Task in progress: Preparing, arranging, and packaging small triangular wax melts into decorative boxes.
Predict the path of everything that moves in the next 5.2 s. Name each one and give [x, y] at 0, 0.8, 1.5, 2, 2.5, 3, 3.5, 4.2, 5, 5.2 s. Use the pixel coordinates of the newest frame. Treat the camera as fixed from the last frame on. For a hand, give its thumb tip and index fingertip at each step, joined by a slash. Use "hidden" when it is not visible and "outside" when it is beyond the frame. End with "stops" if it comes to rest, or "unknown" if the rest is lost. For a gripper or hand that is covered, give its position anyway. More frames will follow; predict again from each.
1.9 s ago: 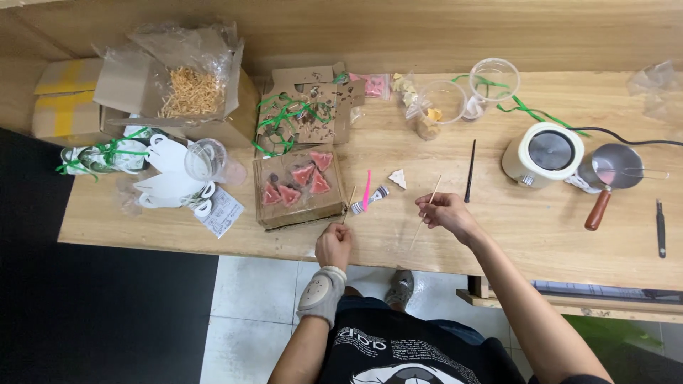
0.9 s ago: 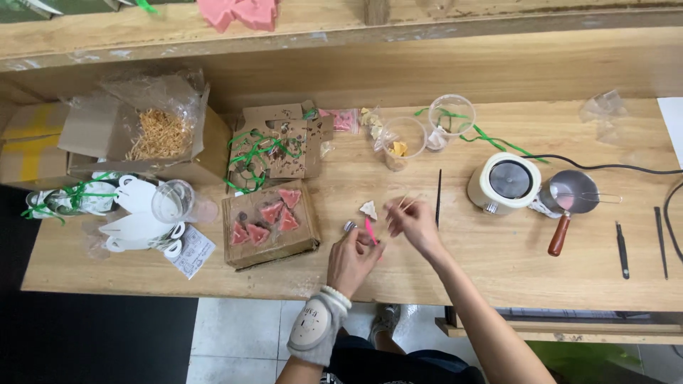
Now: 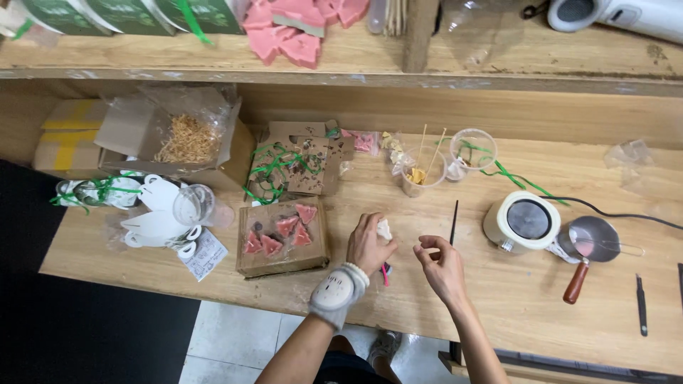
white triangular wax melt: [384, 229] [263, 223] [250, 234] [32, 319] outside [5, 269] outside stops
cardboard box topped with pink wax melts: [282, 237] [278, 242] [275, 252] [78, 320] [33, 283] [39, 262] [31, 254] stops
stack of white petal-shaped unfolded boxes: [160, 217] [160, 217] [160, 217] [160, 217] [160, 217] [160, 217] [164, 219] [169, 236] [192, 231] [175, 226]
printed paper slip: [205, 254] [205, 254] [205, 254] [205, 254] [205, 254] [205, 254] [205, 254] [211, 270] [171, 239] [174, 232]
left hand: [393, 240]/[380, 214] [234, 245]/[231, 234] [205, 255]/[228, 247] outside/[43, 350] outside/[14, 319] [4, 307]/[40, 298] [35, 272]/[32, 282] [148, 281]/[149, 275] [171, 263]/[167, 262] [159, 260]/[152, 253]
right hand: [417, 247]/[422, 240] [329, 269]/[338, 231] [313, 287]/[315, 258] [126, 318]/[123, 273] [94, 256]/[69, 237] [76, 236]/[68, 218] [132, 251]/[145, 259] [219, 265]/[231, 252] [169, 244]/[186, 228] [166, 247]/[177, 247]

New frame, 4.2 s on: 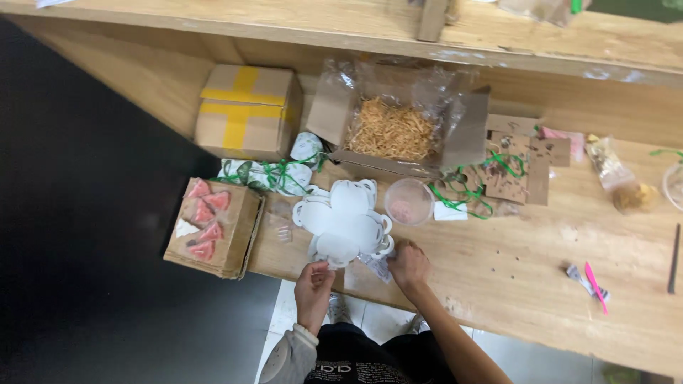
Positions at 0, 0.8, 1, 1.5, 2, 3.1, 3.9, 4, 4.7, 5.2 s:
printed paper slip: [378, 263] [335, 226] [349, 204] stops
pink plastic sculpting tool: [596, 286] [596, 286] [596, 286] [596, 286] [596, 286] outside outside outside outside outside
left hand: [332, 273]/[329, 266] [328, 252]/[315, 249] [314, 247]/[302, 238] [396, 265]/[385, 251] [555, 292]/[548, 286] outside outside outside outside [681, 317]/[676, 275]
right hand: [389, 259]/[400, 246] [347, 232]/[367, 217] [356, 237]/[366, 237] [482, 319]/[481, 315] [630, 331]/[625, 329] outside outside outside outside outside

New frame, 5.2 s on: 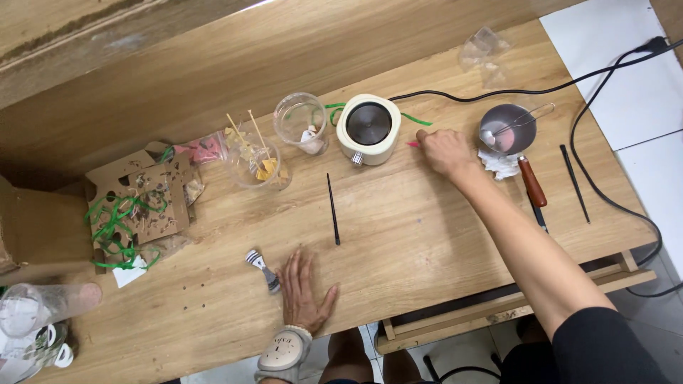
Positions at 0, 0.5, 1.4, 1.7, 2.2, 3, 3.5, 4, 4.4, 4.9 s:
pink plastic sculpting tool: [415, 144] [395, 163] [380, 174] [386, 165] [385, 174] [360, 231] [370, 254] [460, 161] stops
black-and-white striped scraper: [263, 270] [263, 270] [263, 270] [265, 261] [262, 260] [262, 260] [262, 260] [259, 247] [262, 260] [389, 205]
long black sculpting stick: [333, 209] [333, 209] [291, 180] [285, 186] stops
left hand: [337, 287]/[308, 253] [333, 285]/[307, 249] [316, 239]/[296, 212] [319, 246]/[304, 218] [317, 245]/[309, 221] [371, 224]/[375, 227] [338, 243]/[346, 245] [270, 255]/[256, 250] [268, 246]/[254, 233] [333, 239]/[312, 221]
right hand: [422, 148]/[423, 146] [407, 170]/[402, 166] [398, 179]/[398, 173] [401, 173]/[401, 171] [395, 180]/[400, 180] [376, 238]/[381, 230] [390, 255]/[382, 245] [431, 197]/[423, 181] [311, 270]/[308, 261] [403, 219]/[396, 215]

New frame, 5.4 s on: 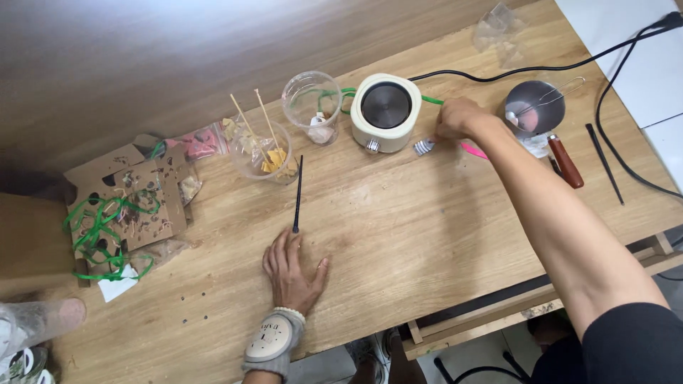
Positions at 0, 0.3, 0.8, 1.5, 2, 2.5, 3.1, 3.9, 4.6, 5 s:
black-and-white striped scraper: [430, 144] [415, 158] [423, 172] [399, 175] [376, 175] [366, 180] [392, 151] [376, 166] [374, 166] [372, 173]
right hand: [439, 141]/[444, 133] [424, 156]/[432, 144] [426, 172]/[434, 161] [412, 164]/[418, 159] [390, 172]/[395, 171] [380, 175]/[382, 175] [391, 151]/[394, 151] [377, 168]/[382, 166] [378, 164]/[381, 162] [383, 165]/[383, 163]

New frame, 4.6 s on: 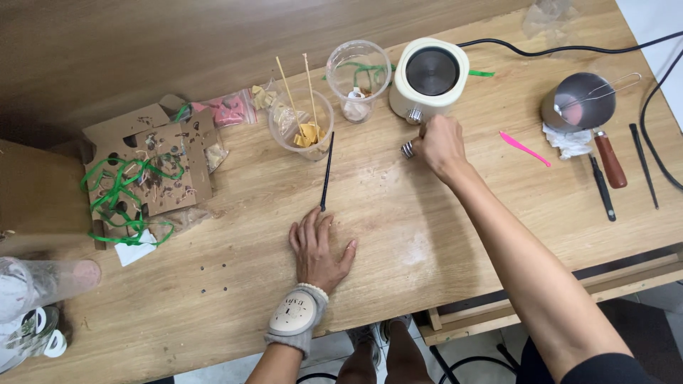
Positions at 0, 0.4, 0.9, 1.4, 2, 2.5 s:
black-and-white striped scraper: [413, 147] [411, 155] [488, 159] [525, 169] [560, 187] [540, 187]
right hand: [415, 146]/[419, 144] [421, 147]/[421, 145] [492, 155]/[494, 154] [530, 167]/[534, 166] [571, 187]/[574, 192] [552, 182]/[556, 184]

